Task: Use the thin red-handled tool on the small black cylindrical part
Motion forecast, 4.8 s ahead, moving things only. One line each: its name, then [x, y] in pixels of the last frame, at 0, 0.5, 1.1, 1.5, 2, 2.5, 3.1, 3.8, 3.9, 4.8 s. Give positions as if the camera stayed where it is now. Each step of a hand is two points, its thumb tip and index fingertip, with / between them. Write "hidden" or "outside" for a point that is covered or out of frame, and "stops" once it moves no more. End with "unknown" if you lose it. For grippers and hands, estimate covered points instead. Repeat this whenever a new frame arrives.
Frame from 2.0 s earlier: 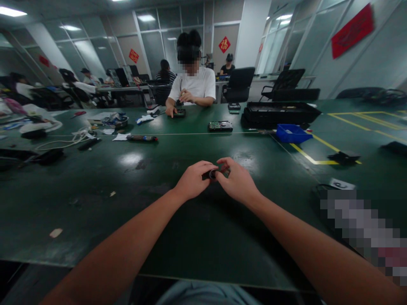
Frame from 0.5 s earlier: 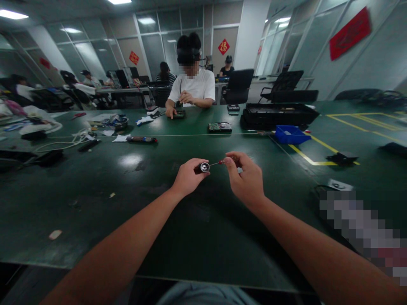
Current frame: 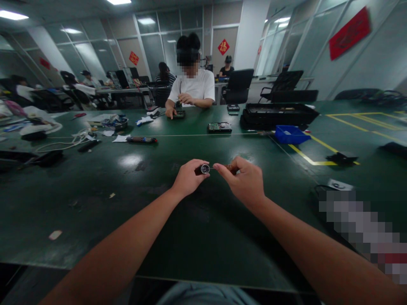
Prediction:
thin red-handled screwdriver: [228, 168] [221, 167] [224, 164] [221, 165] [227, 167] [221, 166] [226, 164] [226, 167] [226, 168] [219, 170]
right hand: [217, 165]/[229, 174] [223, 163]/[220, 162] [231, 157]/[227, 159] [224, 160]/[222, 161] [219, 165]/[221, 165] [225, 161]/[222, 158] [237, 155]/[230, 159] [218, 163]/[223, 169] [217, 165]/[224, 172] [223, 165]/[218, 162]

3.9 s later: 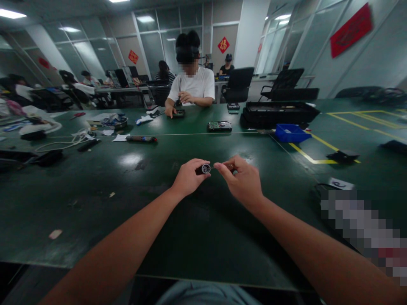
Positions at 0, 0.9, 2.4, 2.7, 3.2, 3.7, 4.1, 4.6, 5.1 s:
right hand: [217, 164]/[223, 170] [223, 164]/[218, 161] [229, 157]/[225, 159] [219, 162]/[224, 167] [220, 164]/[218, 163] [226, 158]/[221, 160] [238, 148]/[231, 156] [227, 158]/[223, 161] [227, 158]/[223, 160]

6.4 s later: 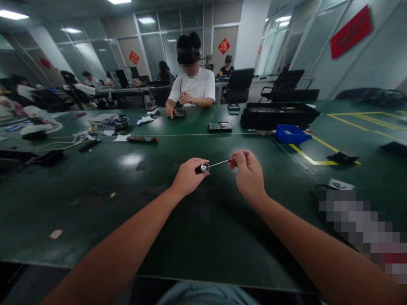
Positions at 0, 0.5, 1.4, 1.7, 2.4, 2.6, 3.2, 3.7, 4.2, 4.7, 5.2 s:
thin red-handled screwdriver: [228, 160] [222, 165] [228, 161] [223, 163] [222, 165] [222, 166] [228, 161] [222, 164] [225, 162] [224, 164] [234, 160]
small round metal insert: hidden hidden hidden hidden hidden hidden hidden hidden hidden [205, 170] [214, 184]
right hand: [237, 152]/[232, 156] [221, 161]/[224, 164] [236, 151]/[232, 156] [228, 157]/[225, 158] [221, 164]/[221, 163] [220, 166]/[218, 165] [238, 151]/[234, 157] [227, 158]/[224, 160] [231, 158]/[227, 158] [228, 159]/[225, 161] [229, 158]/[228, 161]

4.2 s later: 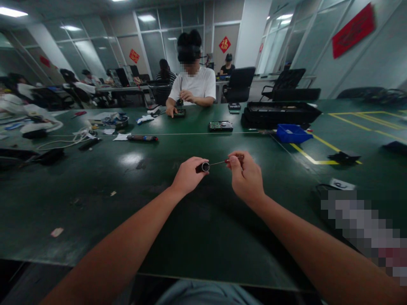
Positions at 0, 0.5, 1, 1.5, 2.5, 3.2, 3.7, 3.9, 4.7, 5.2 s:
thin red-handled screwdriver: [226, 161] [225, 163] [235, 159] [221, 182] [224, 170] [228, 160] [221, 162] [220, 161] [223, 164] [227, 162]
small round metal insert: hidden [206, 169] [215, 183] [216, 186] [213, 171] [206, 167] hidden hidden hidden hidden
left hand: [207, 172]/[210, 162] [207, 173]/[211, 163] [207, 173]/[211, 163] [207, 173]/[210, 163] [214, 177]/[218, 169] [209, 172]/[211, 162] [205, 170]/[206, 160] [206, 170]/[207, 160] [206, 172]/[208, 161] [209, 173]/[211, 162]
right hand: [232, 157]/[229, 157] [229, 158]/[226, 160] [230, 157]/[230, 160] [216, 189]/[218, 187] [216, 173]/[211, 168] [225, 161]/[219, 158] [226, 159]/[225, 154] [224, 160]/[223, 155] [220, 166]/[218, 160] [234, 152]/[229, 158]

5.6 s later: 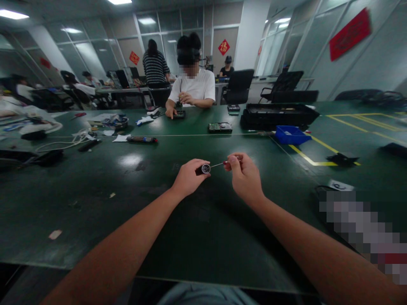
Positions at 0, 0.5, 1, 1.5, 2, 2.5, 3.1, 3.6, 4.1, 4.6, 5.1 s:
right hand: [232, 155]/[228, 158] [219, 163]/[229, 172] [220, 170]/[216, 167] [229, 157]/[224, 159] [234, 153]/[229, 157] [227, 160]/[224, 160] [223, 161]/[222, 163] [222, 167]/[217, 169] [238, 151]/[232, 157] [232, 157]/[227, 158] [229, 158]/[225, 159]

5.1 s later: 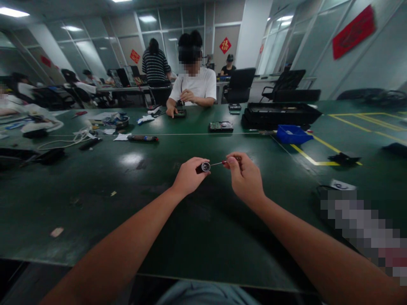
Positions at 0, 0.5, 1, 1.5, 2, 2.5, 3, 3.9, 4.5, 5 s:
thin red-handled screwdriver: [224, 163] [225, 161] [221, 164] [220, 166] [221, 164] [222, 166] [229, 161] [227, 164] [225, 174] [221, 179]
right hand: [230, 157]/[227, 158] [230, 156]/[227, 157] [223, 159]/[224, 164] [220, 168]/[217, 165] [226, 161]/[222, 160] [226, 161]/[222, 161] [238, 151]/[233, 156] [231, 156]/[228, 161] [214, 173]/[216, 170] [220, 183]/[216, 184]

